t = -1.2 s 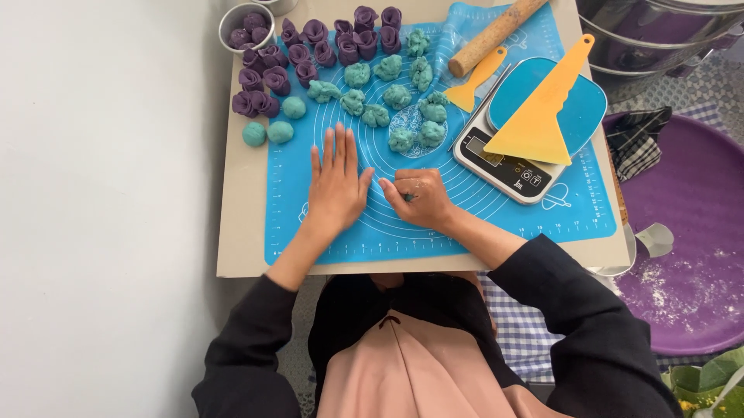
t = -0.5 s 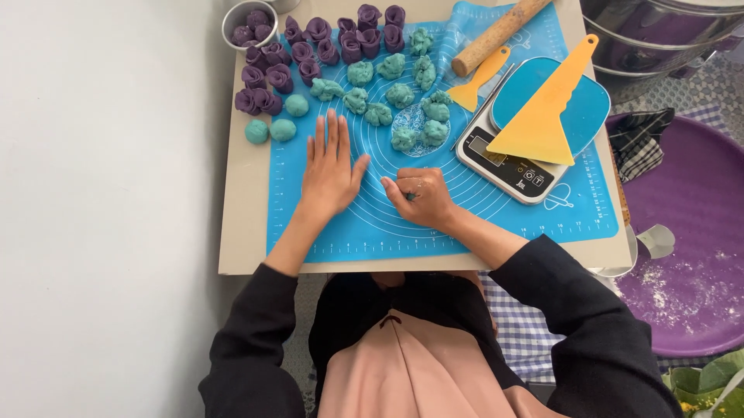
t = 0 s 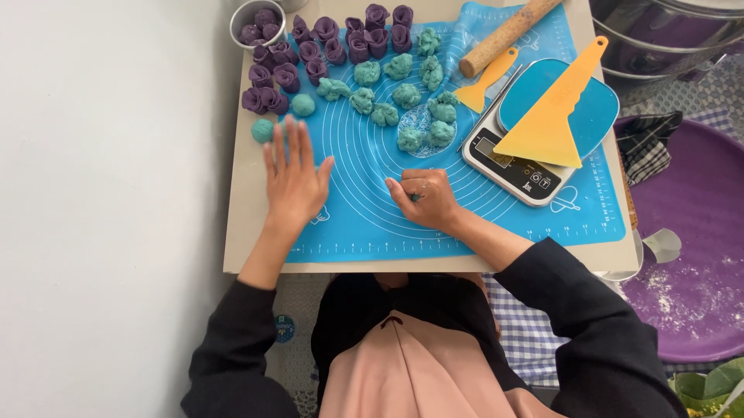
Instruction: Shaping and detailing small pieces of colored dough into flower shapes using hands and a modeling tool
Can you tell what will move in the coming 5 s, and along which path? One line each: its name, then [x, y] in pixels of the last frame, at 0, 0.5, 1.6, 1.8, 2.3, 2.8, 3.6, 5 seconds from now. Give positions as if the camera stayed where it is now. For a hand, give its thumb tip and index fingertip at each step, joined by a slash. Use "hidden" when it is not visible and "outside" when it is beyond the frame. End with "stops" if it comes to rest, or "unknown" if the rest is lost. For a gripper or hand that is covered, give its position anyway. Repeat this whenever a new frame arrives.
small teal dough ball: hidden hidden [340, 215] [335, 208] [331, 206] [327, 203] hidden hidden
left hand: [332, 159]/[302, 125] [353, 222]/[347, 187] [344, 220]/[345, 190] [344, 218]/[338, 189] [369, 168]/[355, 132] [330, 207]/[312, 180] [353, 200]/[334, 170] [358, 196]/[336, 161]
right hand: [388, 178]/[411, 205] [388, 176]/[412, 204] [392, 168]/[415, 197] [391, 168]/[413, 196] [394, 163]/[416, 194] [399, 163]/[419, 193] stops

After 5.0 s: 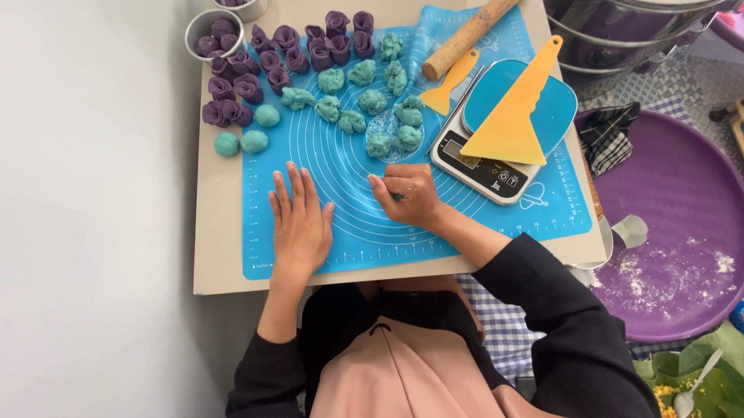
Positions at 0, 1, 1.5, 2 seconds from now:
left hand: [330, 206]/[306, 172] [320, 254]/[296, 217] [345, 234]/[322, 200] [339, 172]/[307, 136]

